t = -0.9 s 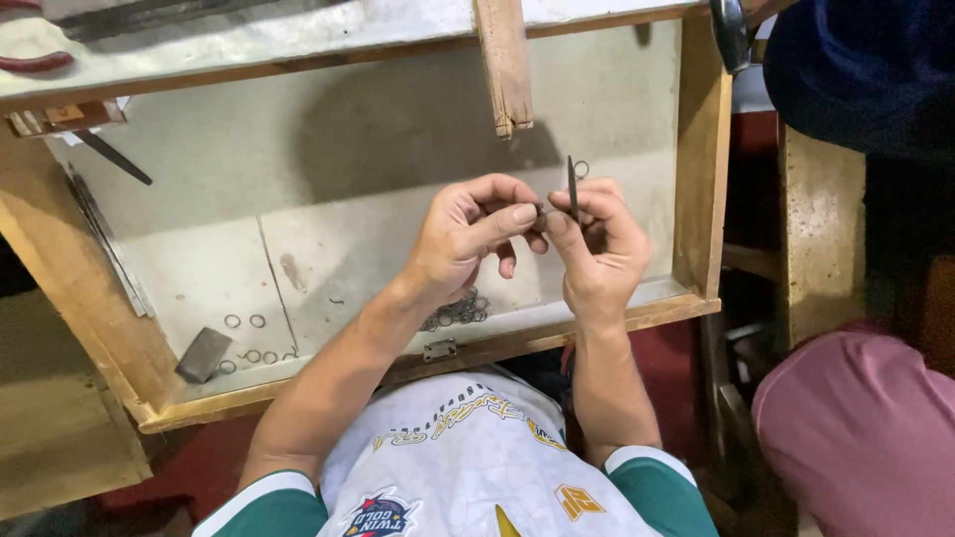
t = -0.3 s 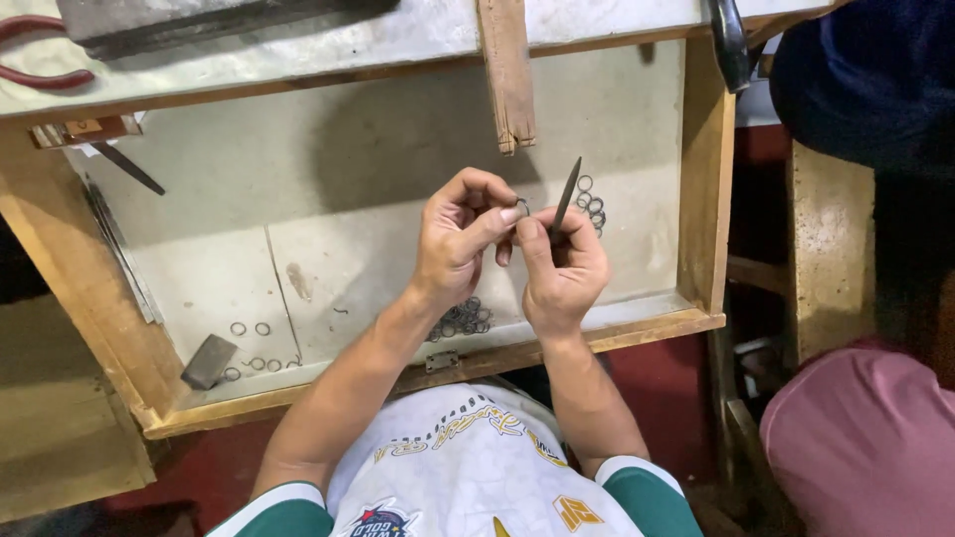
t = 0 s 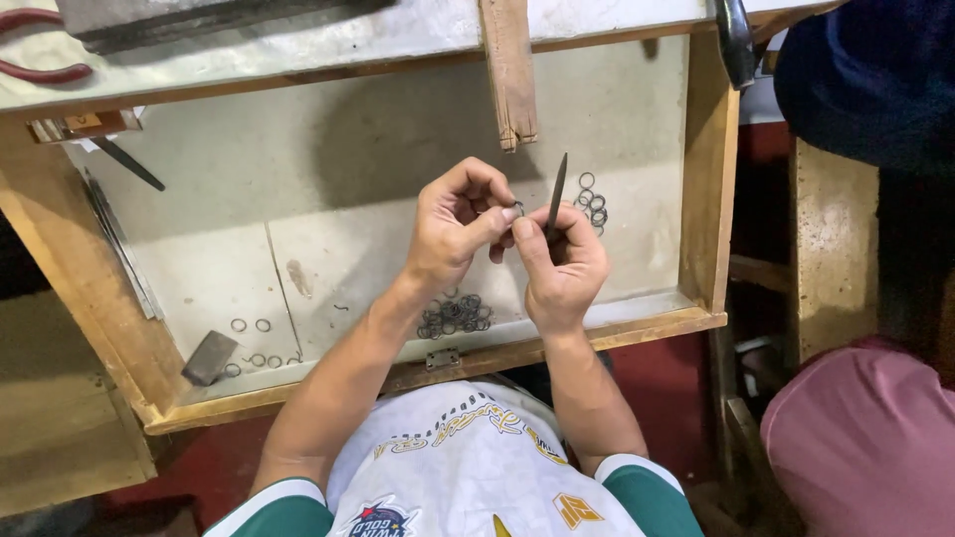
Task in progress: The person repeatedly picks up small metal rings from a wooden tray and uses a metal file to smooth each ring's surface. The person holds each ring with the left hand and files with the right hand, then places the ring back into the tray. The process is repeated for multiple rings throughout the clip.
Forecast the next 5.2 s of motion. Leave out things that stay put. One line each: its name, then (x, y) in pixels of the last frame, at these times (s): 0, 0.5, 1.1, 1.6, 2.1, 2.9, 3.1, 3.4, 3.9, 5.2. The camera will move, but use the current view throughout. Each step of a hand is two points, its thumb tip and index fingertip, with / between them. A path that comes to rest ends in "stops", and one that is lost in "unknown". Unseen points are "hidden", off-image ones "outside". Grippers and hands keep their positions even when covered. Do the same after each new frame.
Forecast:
pointed metal hand file: (557, 198) (574, 183) (568, 187) (537, 179) (541, 185) (539, 184) (522, 161) (511, 146) (504, 141) (546, 180)
small metal ring: (516, 210) (511, 164) stops
left hand: (515, 211)/(509, 199) (509, 166)/(504, 158) (514, 165)/(507, 163) stops
right hand: (513, 218)/(517, 221) (541, 209)/(545, 209) (583, 224)/(587, 192) (569, 215)/(554, 196) (573, 220)/(558, 203) (574, 222)/(558, 205) (566, 205)/(546, 187) (552, 187)/(537, 171) (552, 179)/(533, 163) (574, 212)/(565, 200)

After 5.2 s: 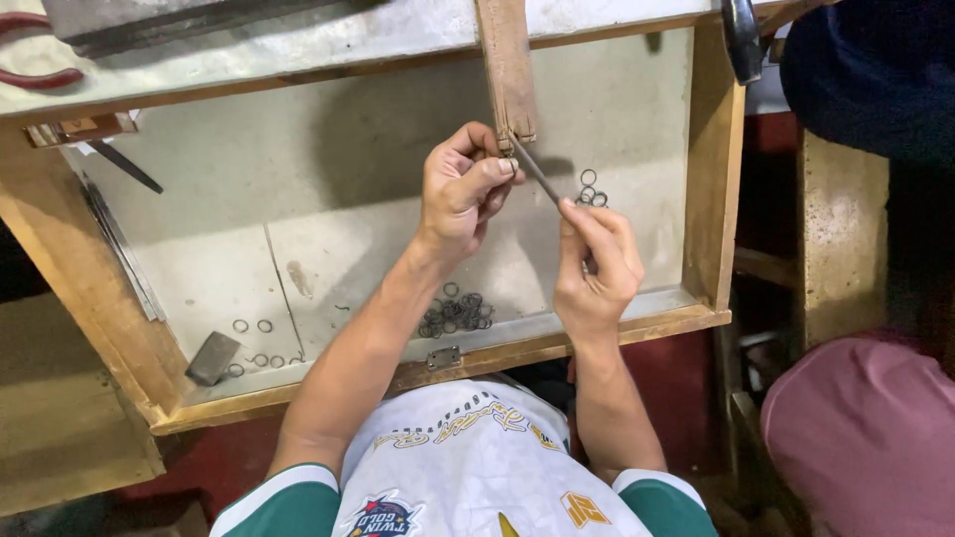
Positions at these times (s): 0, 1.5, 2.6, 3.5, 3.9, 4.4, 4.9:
pointed metal hand file: (543, 180) (571, 180) (587, 191) (529, 177) (515, 161) (513, 134) (503, 145)
small metal ring: (512, 163) (519, 203) (504, 165) stops
left hand: (512, 163)/(501, 158) (510, 205)/(505, 181) (501, 166)/(502, 159) stops
right hand: (572, 213)/(562, 202) (517, 210)/(531, 212) (573, 228)/(564, 212) (563, 215)/(548, 203) (547, 207)/(539, 199) (544, 188)/(535, 178) (539, 190)/(527, 180)

